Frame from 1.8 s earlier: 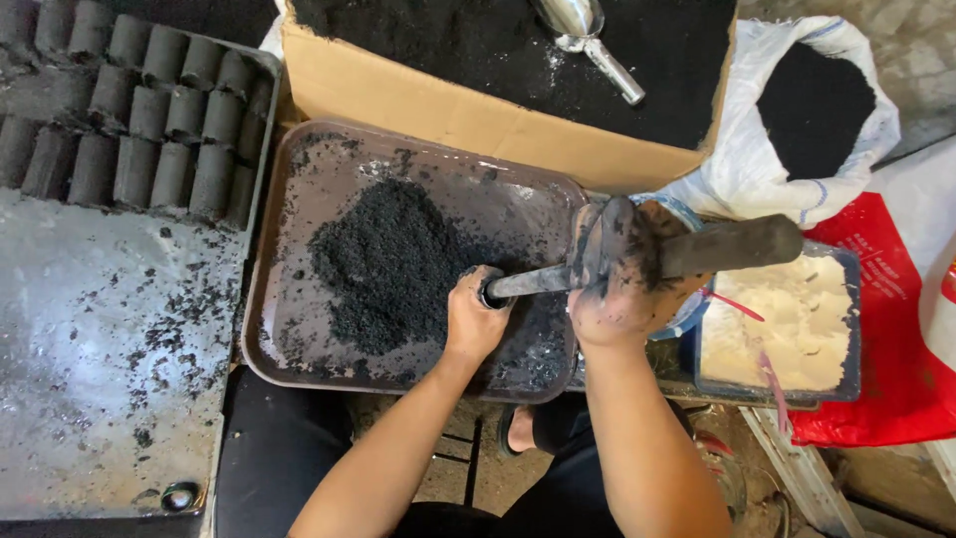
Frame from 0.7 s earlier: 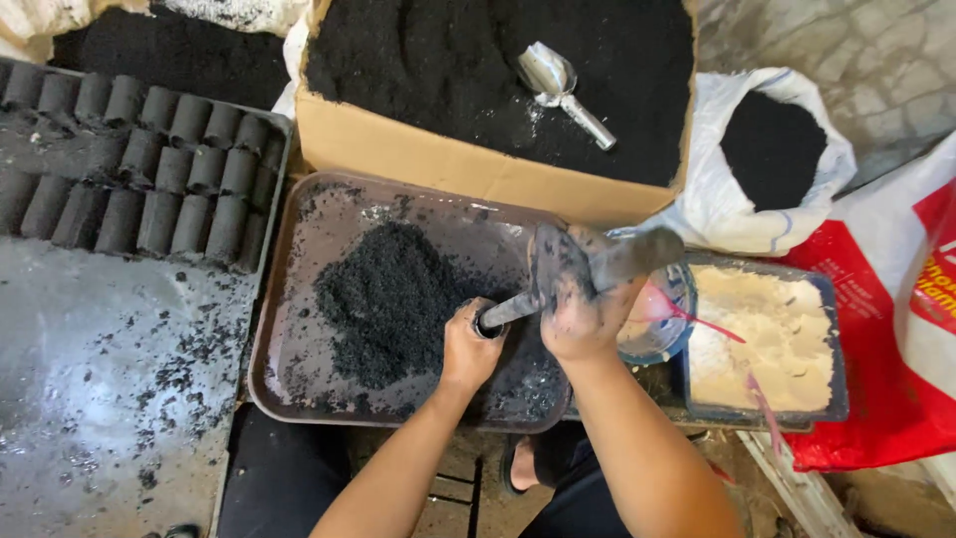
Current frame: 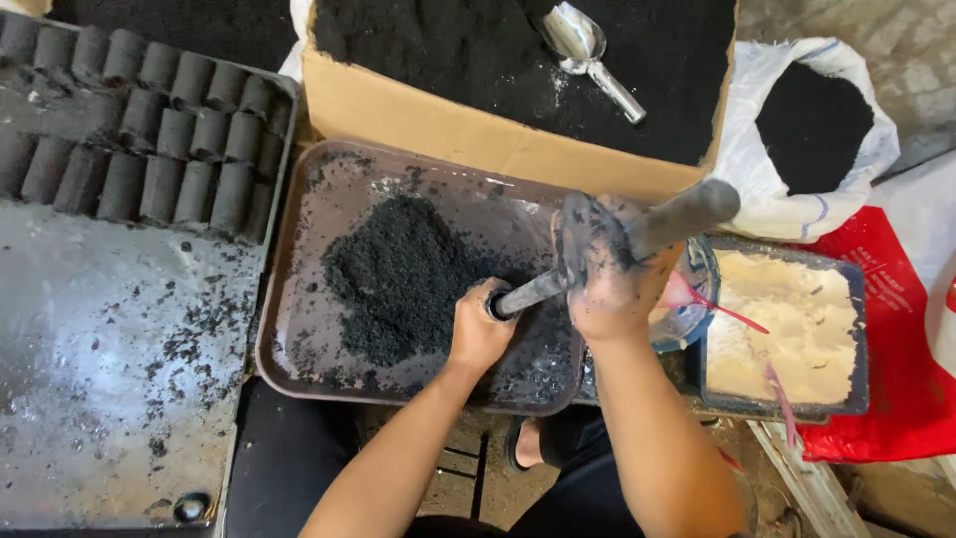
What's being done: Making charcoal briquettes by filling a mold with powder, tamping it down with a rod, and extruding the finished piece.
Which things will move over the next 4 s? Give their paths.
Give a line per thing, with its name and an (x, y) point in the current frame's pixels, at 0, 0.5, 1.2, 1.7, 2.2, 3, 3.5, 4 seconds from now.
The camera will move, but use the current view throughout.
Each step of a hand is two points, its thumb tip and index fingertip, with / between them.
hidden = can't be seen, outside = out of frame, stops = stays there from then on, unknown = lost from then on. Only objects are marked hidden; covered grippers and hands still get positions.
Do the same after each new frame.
long dark tamping rod: (551, 282) (574, 293) (584, 326) (548, 295) (552, 283) (655, 360) (682, 370) (639, 366)
left hand: (520, 302)/(510, 300) (520, 307)/(514, 297) (518, 309)/(515, 302) (517, 306)/(512, 301) (518, 301)/(509, 296) (517, 318)/(500, 284) (527, 316)/(497, 274) (529, 309)/(520, 301)
right hand: (592, 216)/(594, 201) (611, 236)/(620, 220) (635, 278)/(655, 250) (619, 248)/(639, 217) (642, 277)/(658, 243) (844, 422)/(844, 379) (780, 378)/(830, 389) (690, 307)/(777, 374)

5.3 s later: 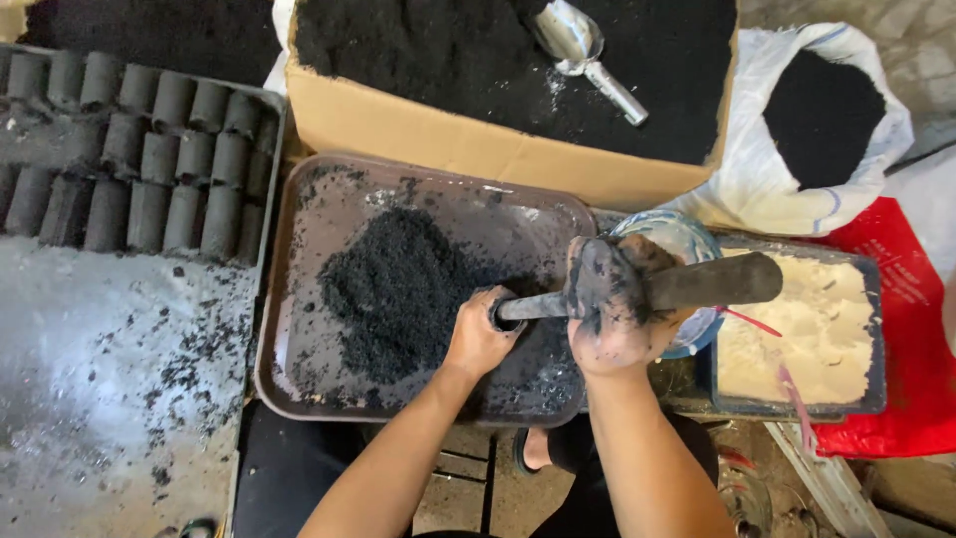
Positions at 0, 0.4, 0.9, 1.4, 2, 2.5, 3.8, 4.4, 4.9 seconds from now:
long dark tamping rod: (557, 305) (552, 310) (639, 357) (679, 371) (581, 329) (555, 315) (663, 363) (583, 343) (558, 310)
left hand: (526, 318)/(517, 308) (525, 316)/(517, 307) (534, 328)/(526, 322) (532, 332)/(530, 323) (531, 325)/(524, 318) (531, 318)/(522, 316) (547, 348)/(511, 302) (526, 321)/(525, 318) (525, 316)/(524, 312)
right hand: (628, 264)/(661, 264) (618, 293)/(642, 281) (741, 341)/(705, 361) (766, 374)/(730, 386) (643, 303)/(626, 316) (619, 290)/(606, 298) (734, 377)/(718, 368) (633, 337)/(625, 325) (611, 291)/(607, 284)

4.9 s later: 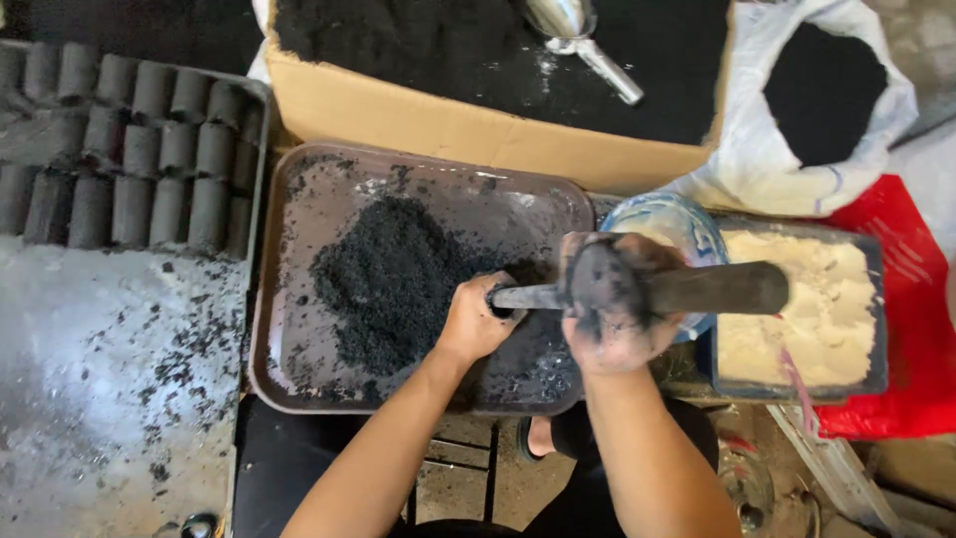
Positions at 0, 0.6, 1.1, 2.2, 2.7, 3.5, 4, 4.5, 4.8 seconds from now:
long dark tamping rod: (551, 296) (560, 296) (580, 332) (549, 293) (558, 294) (676, 364) (609, 335) (594, 302) (583, 291)
right hand: (604, 275)/(601, 267) (609, 283)/(607, 271) (631, 329)/(632, 306) (596, 282)/(601, 259) (595, 273)/(602, 247) (809, 339)/(819, 320) (714, 283)/(720, 260) (671, 276)/(681, 255) (655, 279)/(665, 260)

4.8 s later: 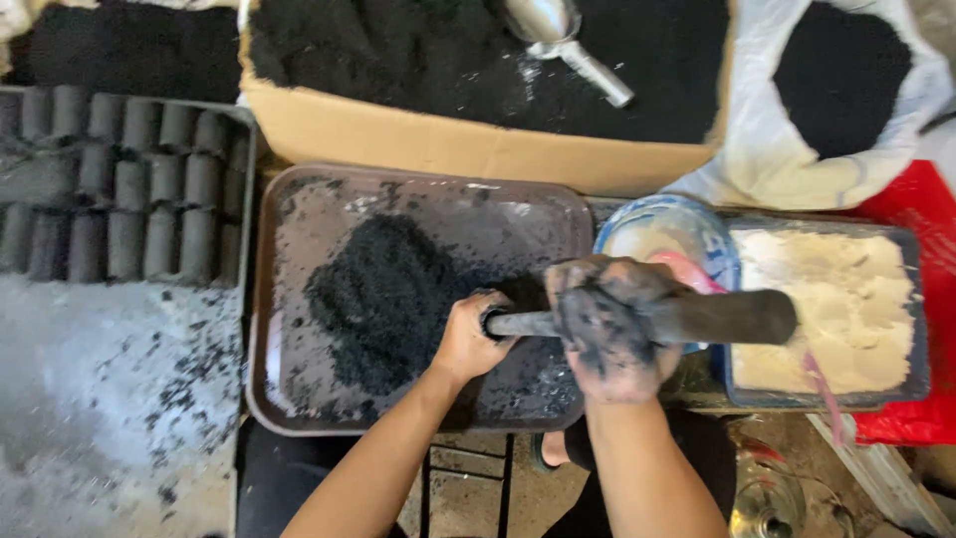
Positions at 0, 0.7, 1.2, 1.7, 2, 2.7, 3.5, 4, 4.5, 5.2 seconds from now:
long dark tamping rod: (544, 323) (606, 438) (571, 397) (526, 344) (522, 322) (537, 333) (531, 404) (524, 329) (548, 329) (563, 364)
left hand: (522, 326)/(516, 320) (516, 327)/(518, 323) (514, 332)/(513, 330) (513, 328)/(512, 323) (514, 325)/(507, 317) (518, 330)/(509, 319) (513, 327)/(504, 325) (517, 330)/(511, 321) (519, 323)/(515, 318) (520, 350)/(513, 312)
right hand: (621, 309)/(629, 288) (686, 421)/(715, 399) (629, 383)/(653, 359) (571, 317)/(586, 299) (560, 299)/(576, 282) (566, 292)/(589, 274) (558, 417)/(588, 401) (551, 305)/(576, 285) (601, 326)/(605, 312) (582, 321)/(607, 318)

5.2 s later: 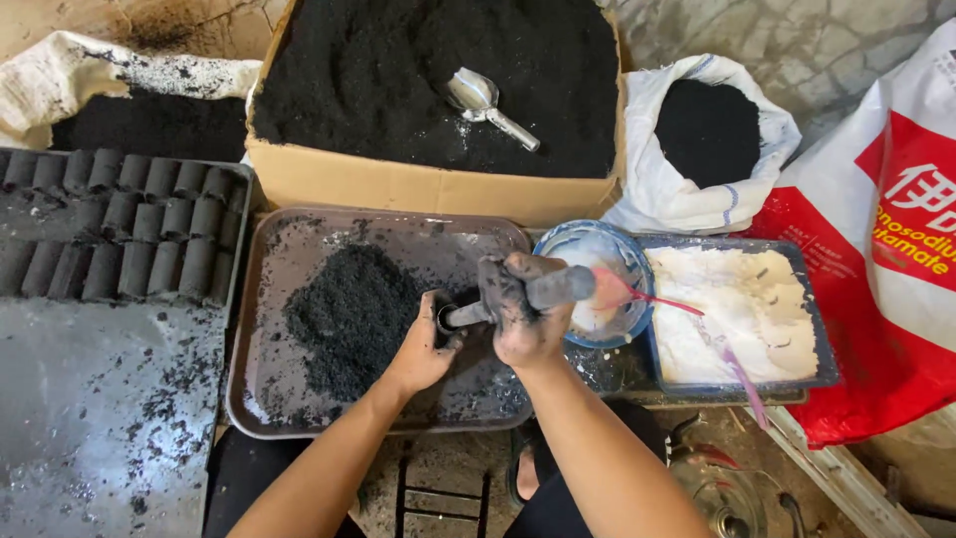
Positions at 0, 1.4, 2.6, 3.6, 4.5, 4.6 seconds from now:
long dark tamping rod: (480, 312) (518, 304) (434, 269) (490, 325) (499, 293) (492, 290)
left hand: (461, 332)/(454, 301) (470, 317)/(466, 311) stops
right hand: (491, 279)/(507, 273) (607, 310)/(605, 326) (430, 271)/(431, 260) (470, 315)/(458, 276) (479, 315)/(510, 285) (467, 306)/(503, 277)

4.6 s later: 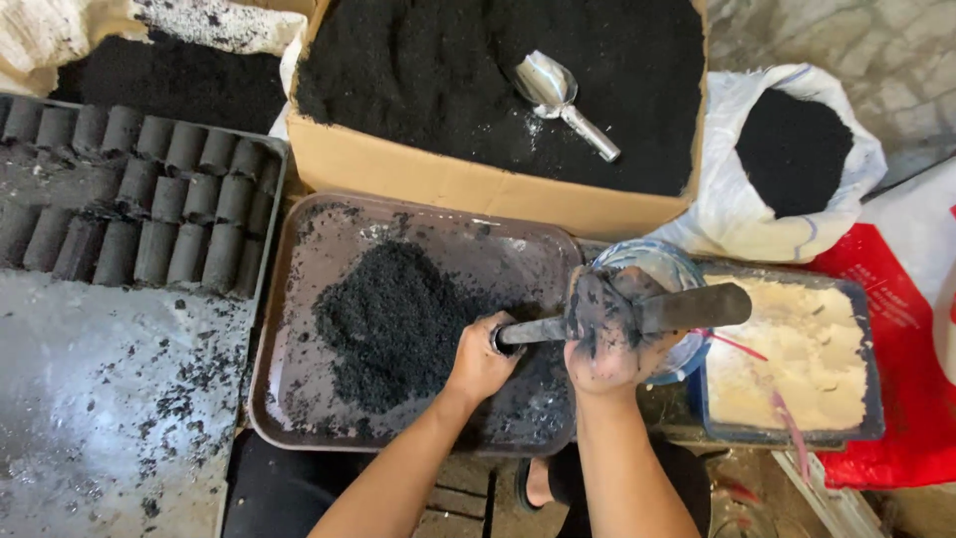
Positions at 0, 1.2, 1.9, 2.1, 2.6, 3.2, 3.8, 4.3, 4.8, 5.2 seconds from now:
long dark tamping rod: (556, 327) (609, 408) (597, 346) (599, 349) (607, 403) (589, 387) (570, 378) (736, 451) (780, 479) (756, 470)
short cylindrical mold tube: (503, 338) (502, 346) (500, 345) (504, 345) (500, 345) (499, 347) (502, 354) (508, 363) (511, 362) (504, 353)
left hand: (525, 346)/(520, 336) (521, 357)/(517, 350) (520, 354)/(518, 346) (523, 353)/(522, 345) (521, 350)/(517, 344) (523, 348)/(518, 344) (523, 361)/(519, 350) (528, 383)/(522, 353) (535, 403)/(518, 320) (532, 371)/(509, 366)
right hand: (527, 343)/(568, 312) (680, 413)/(663, 356) (668, 350)/(637, 294) (670, 322)/(645, 304) (643, 361)/(660, 353) (646, 363)/(621, 350) (608, 346)/(601, 349) outside/(937, 478) outside outside/(940, 478)

